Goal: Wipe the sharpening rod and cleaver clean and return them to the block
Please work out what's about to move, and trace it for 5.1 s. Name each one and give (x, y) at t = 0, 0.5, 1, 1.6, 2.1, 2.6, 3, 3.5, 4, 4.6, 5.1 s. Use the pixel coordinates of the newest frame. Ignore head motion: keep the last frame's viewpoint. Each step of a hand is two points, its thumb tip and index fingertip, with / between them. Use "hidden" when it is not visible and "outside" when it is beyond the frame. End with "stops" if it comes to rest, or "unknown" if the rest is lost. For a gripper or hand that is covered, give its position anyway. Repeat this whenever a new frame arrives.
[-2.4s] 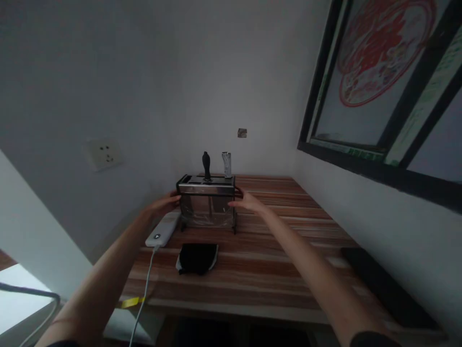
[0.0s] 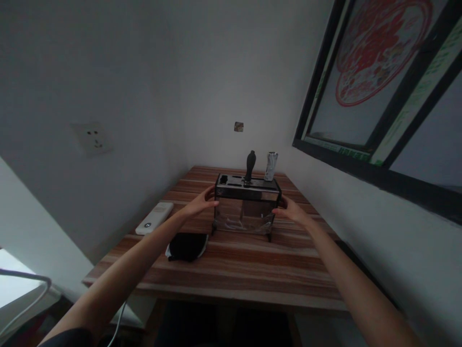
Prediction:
black and white cloth: (188, 247) (188, 247) (186, 247) (207, 262) (249, 263) (246, 263) stops
black-handled sharpening rod: (249, 174) (249, 174) (249, 174) (249, 174) (249, 174) (249, 174) (249, 174) (249, 174) (247, 179) (248, 164) (250, 147)
left hand: (219, 204)/(222, 185) (189, 227)/(191, 224) (179, 239)/(185, 233) (203, 249)/(207, 246) (234, 256)/(239, 246) (233, 245)/(237, 246) (246, 190)/(251, 191) (250, 173)/(254, 178) (247, 174)/(244, 177) (248, 149)/(243, 152) (254, 122)/(247, 126)
right hand: (271, 212)/(268, 194) (248, 240)/(247, 243) (200, 245)/(203, 239) (224, 255)/(223, 250) (260, 252)/(259, 246) (258, 255)/(256, 246) (259, 255)/(256, 247) stops

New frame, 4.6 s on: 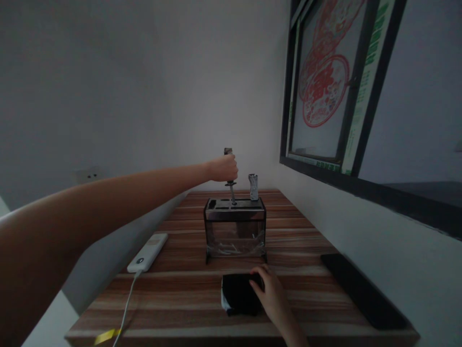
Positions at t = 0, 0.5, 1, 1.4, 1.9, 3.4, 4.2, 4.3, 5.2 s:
black-handled sharpening rod: (232, 188) (230, 173) (229, 159) (232, 149) (227, 226) (235, 281) (229, 277) (231, 277) (247, 281)
left hand: (230, 174)/(226, 177) (230, 152)/(225, 156) (225, 129)/(222, 135) (207, 132)/(205, 133) (231, 271)/(221, 283) (240, 330)/outside (231, 323)/(227, 345) (231, 327)/outside (238, 339)/(244, 337)
right hand: (255, 281)/(250, 276) (255, 281)/(251, 275) (255, 282)/(250, 276) (255, 281)/(251, 273) (250, 290)/(248, 274) (243, 309)/(240, 290) (258, 287)/(229, 291) (245, 289)/(231, 287) (228, 307)/(231, 292)

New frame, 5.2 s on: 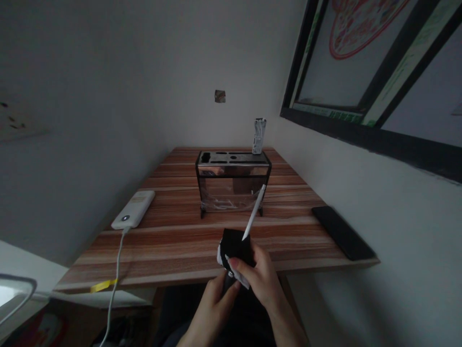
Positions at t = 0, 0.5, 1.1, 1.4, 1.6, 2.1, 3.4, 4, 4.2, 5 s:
black and white cloth: (236, 251) (249, 230) (266, 208) (248, 217) (242, 220) (232, 239) (265, 204) (288, 189) (287, 191) (238, 226)
black-handled sharpening rod: (246, 233) (243, 251) (247, 254) (240, 249) (238, 241) (240, 218) (249, 225) (257, 223) (256, 223) (250, 211)
left hand: (239, 281)/(242, 276) (235, 293)/(235, 291) (228, 308)/(222, 292) (232, 293)/(232, 293) (233, 284)/(234, 290) (235, 264)/(235, 262) (238, 253)/(235, 260) (239, 256)/(238, 260) (239, 257)/(239, 260) (236, 251)/(234, 258)
right hand: (231, 260)/(232, 245) (243, 236)/(245, 228) (267, 207)/(265, 209) (253, 213)/(248, 216) (248, 217)/(242, 220) (226, 247)/(227, 230) (259, 207)/(261, 200) (291, 183)/(286, 185) (289, 186)/(285, 187) (233, 233)/(235, 219)

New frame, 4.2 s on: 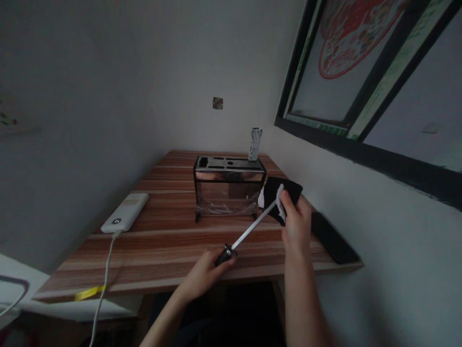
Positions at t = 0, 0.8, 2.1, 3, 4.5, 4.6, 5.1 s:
black and white cloth: (280, 197) (233, 229) (247, 218) (273, 186) (230, 231) stops
black-handled sharpening rod: (250, 227) (244, 215) (238, 232) (246, 223) (242, 216) stops
left hand: (233, 260)/(233, 264) (230, 254)/(228, 262) (233, 255)/(229, 264) (232, 258)/(229, 265) (230, 253)/(232, 254) (230, 253)/(232, 254) (230, 255)/(231, 258)
right hand: (282, 192)/(278, 193) (228, 237)/(230, 223) (242, 221)/(244, 212) (273, 182)/(270, 184) (232, 232)/(228, 227) (229, 234)/(228, 226) (228, 235)/(230, 223)

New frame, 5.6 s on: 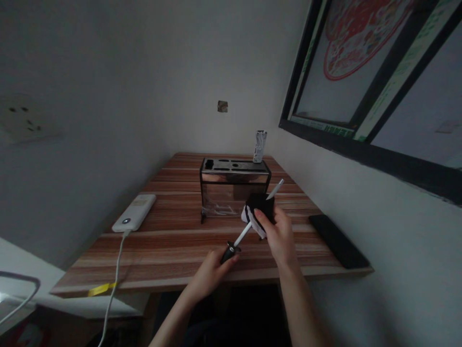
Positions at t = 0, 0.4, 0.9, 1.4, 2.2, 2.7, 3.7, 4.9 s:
black and white cloth: (258, 209) (280, 191) (281, 194) (244, 220) (237, 233) (249, 220) (287, 188) (239, 235)
black-handled sharpening rod: (246, 229) (252, 227) (254, 228) (252, 207) (247, 218) (241, 235) (254, 227) (250, 221)
right hand: (256, 210)/(256, 205) (278, 189)/(276, 186) (281, 191)/(278, 192) (241, 221)/(241, 215) (231, 238)/(233, 226) (245, 222)/(246, 214) (287, 185)/(284, 184) (234, 241)/(237, 228)

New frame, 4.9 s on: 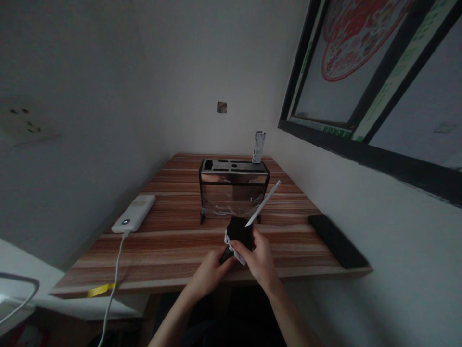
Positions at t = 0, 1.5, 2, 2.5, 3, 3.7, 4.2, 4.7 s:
black and white cloth: (239, 235) (286, 195) (251, 219) (238, 234) (239, 235) (273, 200) (282, 192) (244, 226)
black-handled sharpening rod: (250, 222) (256, 229) (242, 235) (247, 220) (250, 222) (253, 227) (253, 227) (252, 212)
left hand: (236, 257)/(237, 261) (239, 260)/(238, 264) (237, 256)/(233, 265) (236, 257)/(236, 261) (236, 258)/(233, 267) stops
right hand: (233, 241)/(236, 228) (283, 196)/(283, 194) (245, 225)/(247, 216) (230, 243)/(235, 227) (234, 242)/(237, 230) (269, 203)/(270, 198) (278, 192)/(278, 190) (239, 227)/(240, 223)

